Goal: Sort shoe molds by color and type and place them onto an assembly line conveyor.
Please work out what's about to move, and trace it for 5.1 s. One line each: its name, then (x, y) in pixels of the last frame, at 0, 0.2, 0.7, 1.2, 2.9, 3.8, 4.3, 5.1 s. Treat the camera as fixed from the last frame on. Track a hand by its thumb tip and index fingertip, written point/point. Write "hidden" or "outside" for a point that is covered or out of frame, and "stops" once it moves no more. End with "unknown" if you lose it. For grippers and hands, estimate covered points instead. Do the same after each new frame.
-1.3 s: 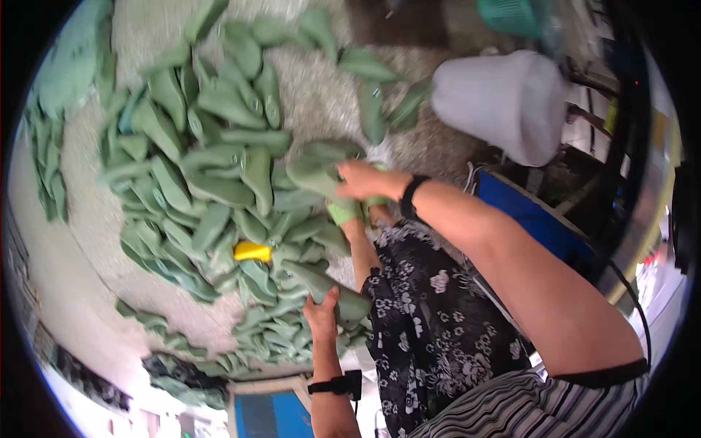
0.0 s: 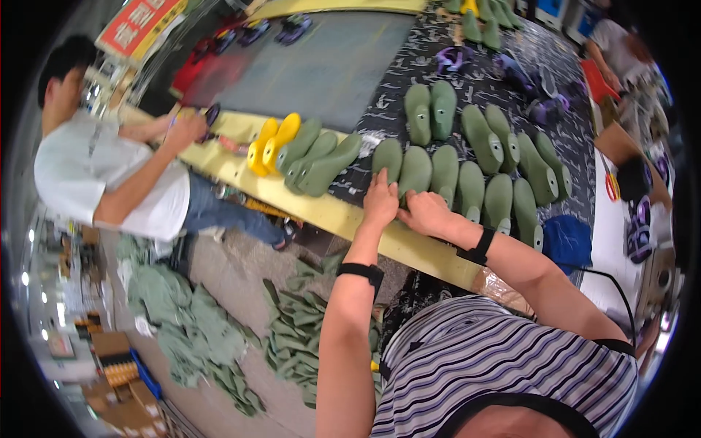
green shoe mold: (414, 175) (413, 183) (418, 189) stops
green shoe mold: hidden hidden hidden hidden (337, 328) (437, 161) (477, 89) hidden
green shoe mold: hidden hidden hidden hidden (333, 309) (490, 135) (508, 106) hidden
left hand: (395, 185)/(381, 170) (383, 217)/(361, 199) (376, 380)/(373, 381) (344, 356)/(345, 354) (341, 340)/(341, 334) (413, 172)/(419, 166) (489, 108)/(469, 96) (375, 327)/(371, 323)
right hand: (400, 214)/(416, 207) (404, 213)/(414, 204) (324, 171)/(303, 141) (309, 215)/(294, 195) (342, 311)/(347, 302) (503, 138)/(504, 145) (507, 114)/(519, 114) (350, 301)/(350, 292)

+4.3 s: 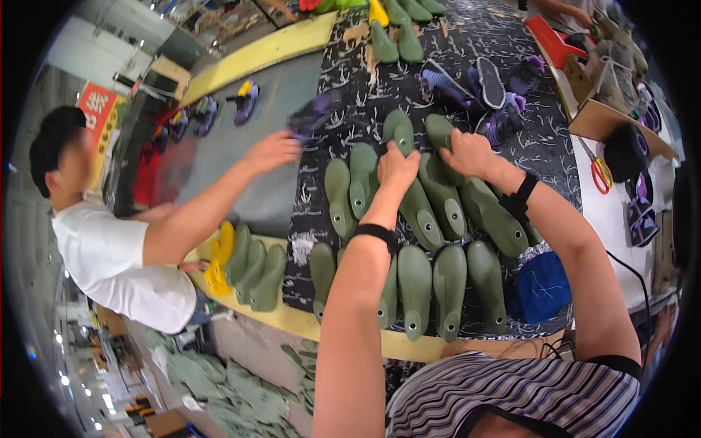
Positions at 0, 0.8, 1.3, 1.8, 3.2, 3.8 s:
green shoe mold: (369, 346) (369, 346) (369, 346) (366, 347) (352, 369) (401, 293)
green shoe mold: (348, 369) (348, 369) (348, 369) (352, 368) (373, 346) (454, 278)
left hand: (418, 154)/(394, 144) (377, 385)/(374, 380) (375, 375)/(376, 374) (377, 342)/(376, 339) (351, 401)/(351, 386) (395, 325)/(393, 323)
right hand: (443, 151)/(459, 142) (332, 388)/(333, 378) (366, 355)/(366, 353) (370, 365)/(369, 364) (394, 373)/(410, 354) (472, 298)/(486, 286)

